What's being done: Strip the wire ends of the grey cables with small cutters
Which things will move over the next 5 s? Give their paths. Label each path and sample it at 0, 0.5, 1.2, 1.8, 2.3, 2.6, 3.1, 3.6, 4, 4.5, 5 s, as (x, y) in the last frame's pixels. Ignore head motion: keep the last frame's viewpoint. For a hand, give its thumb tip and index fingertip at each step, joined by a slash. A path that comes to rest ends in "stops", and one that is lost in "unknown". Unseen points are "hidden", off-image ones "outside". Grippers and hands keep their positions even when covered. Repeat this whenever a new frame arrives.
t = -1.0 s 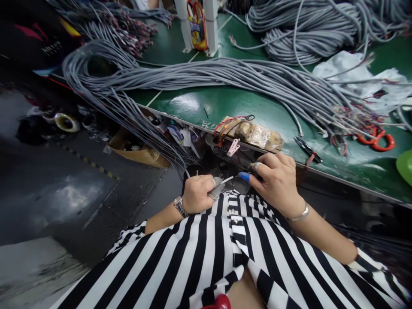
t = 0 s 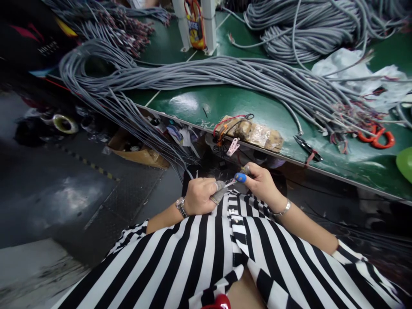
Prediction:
grey cable: (222, 188) (221, 183) (216, 179) (222, 178) (213, 170) (214, 169) (224, 187) (213, 173) (215, 168) (217, 173) (214, 170)
left hand: (224, 191)/(217, 195) (224, 187)/(221, 187) (219, 182)/(223, 178) (223, 186)/(229, 180) (218, 170)/(215, 172) (219, 170)/(216, 170) (228, 194)/(229, 193) (214, 177)/(215, 170) (215, 169)/(216, 168) (219, 174)/(220, 173) (218, 172)/(214, 174)
right hand: (236, 175)/(246, 182) (237, 178)/(242, 185) (237, 187)/(245, 192) (242, 168)/(244, 174) (234, 189)/(242, 190) (242, 179)/(246, 174) (236, 176)/(239, 181) (232, 170)/(234, 173) (228, 177)/(232, 181) (228, 182)/(230, 188) (299, 150)/(304, 146)

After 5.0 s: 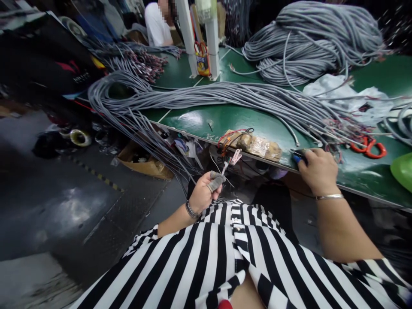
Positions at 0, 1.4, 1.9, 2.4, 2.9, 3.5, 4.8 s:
small black cutters: (299, 154) (239, 182) (244, 180) (241, 183) (240, 181) (239, 183) (236, 187)
grey cable: (220, 177) (221, 181) (227, 186) (226, 192) (224, 183) (224, 184) (226, 188)
left hand: (223, 178)/(219, 181) (230, 185)/(225, 188) (237, 192)/(231, 189) (228, 192)/(227, 194) (227, 183)/(225, 187) (229, 184)/(225, 189) (235, 193)/(229, 193)
right hand: (297, 159)/(301, 156) (244, 189)/(240, 189) (237, 184)/(239, 182) (234, 185)/(235, 185) (242, 187)/(241, 184) (241, 190)/(240, 187) (237, 192)/(242, 198)

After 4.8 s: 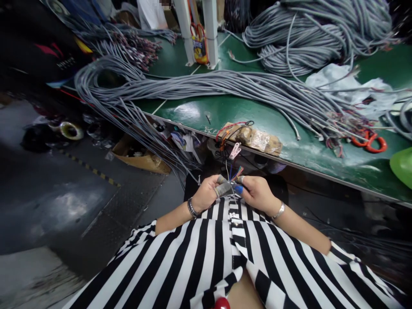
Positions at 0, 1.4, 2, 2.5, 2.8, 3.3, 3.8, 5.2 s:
small black cutters: (236, 183) (296, 143) (298, 139) (298, 144) (301, 143) (296, 146) (302, 152) (302, 152)
grey cable: (225, 184) (187, 77) hidden hidden hidden hidden hidden hidden
grey cable: hidden hidden (246, 97) (250, 88) (245, 98) (285, 233) (227, 190) (232, 187)
left hand: (234, 188)/(227, 188) (198, 88)/(196, 79) (248, 101)/(247, 92) (250, 89)/(241, 94) (248, 104)/(240, 106) (272, 235)/(282, 233) (224, 193)/(223, 201) (229, 190)/(231, 189)
right hand: (236, 187)/(241, 193) (296, 146)/(299, 152) (300, 143)/(300, 147) (302, 144)/(302, 146) (307, 144)/(311, 140) (303, 147)/(313, 140) (258, 186)/(257, 172) (250, 183)/(254, 188)

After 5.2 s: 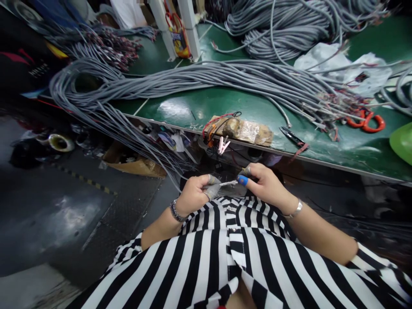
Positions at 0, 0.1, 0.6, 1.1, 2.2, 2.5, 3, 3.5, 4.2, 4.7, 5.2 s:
grey cable: (221, 185) (221, 184) (223, 183) (221, 178) (223, 182) (227, 190) (222, 180) (223, 183) (223, 182) (230, 197) (223, 180)
left hand: (217, 188)/(220, 187) (217, 188)/(221, 187) (220, 184)/(220, 185) (221, 180)/(220, 186) (220, 184)/(221, 184) (222, 190)/(224, 190) (220, 183)/(222, 181) (221, 185)/(222, 184) (221, 185)/(220, 188) (229, 197)/(228, 198) (223, 182)/(222, 187)
right hand: (240, 178)/(245, 183) (239, 178)/(241, 183) (244, 183)/(246, 185) (251, 173)/(251, 174) (248, 181)/(251, 185) (259, 163)/(255, 169) (255, 178)/(255, 179) (245, 180)/(248, 185) (240, 180)/(240, 183) (261, 159)/(259, 162) (252, 177)/(251, 174)

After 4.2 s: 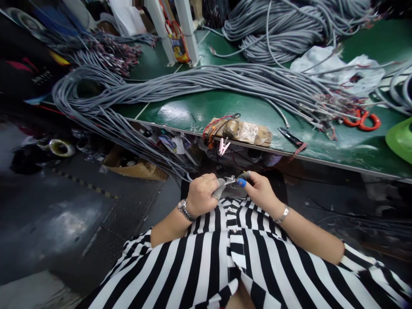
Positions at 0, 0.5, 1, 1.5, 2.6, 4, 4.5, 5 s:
grey cable: (224, 183) (231, 197) (224, 181) (225, 186) (222, 182) (226, 177) stops
left hand: (222, 185)/(221, 188) (231, 197)/(229, 198) (224, 182)/(224, 187) (228, 186)/(224, 193) (221, 185)/(223, 185) (225, 181)/(226, 176) (225, 183)/(226, 179) (225, 185)/(226, 177)
right hand: (241, 180)/(241, 183) (261, 159)/(259, 162) (253, 177)/(251, 174) (245, 183)/(248, 185) (242, 187)/(244, 188) (264, 175)/(263, 173) (257, 178)/(259, 176) (247, 176)/(254, 179)

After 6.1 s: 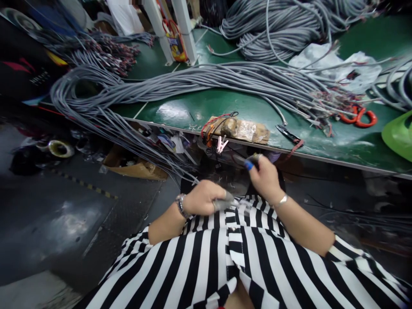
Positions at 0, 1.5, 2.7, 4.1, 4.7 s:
grey cable: (232, 202) (223, 182) stops
left hand: (231, 204)/(230, 203) (223, 186)/(221, 183) (227, 191)/(222, 193) (226, 187)/(225, 183) (225, 184)/(225, 180)
right hand: (252, 162)/(253, 163) (242, 178)/(245, 181) (242, 175)/(243, 176) (246, 181)/(249, 183) (239, 184)/(243, 184)

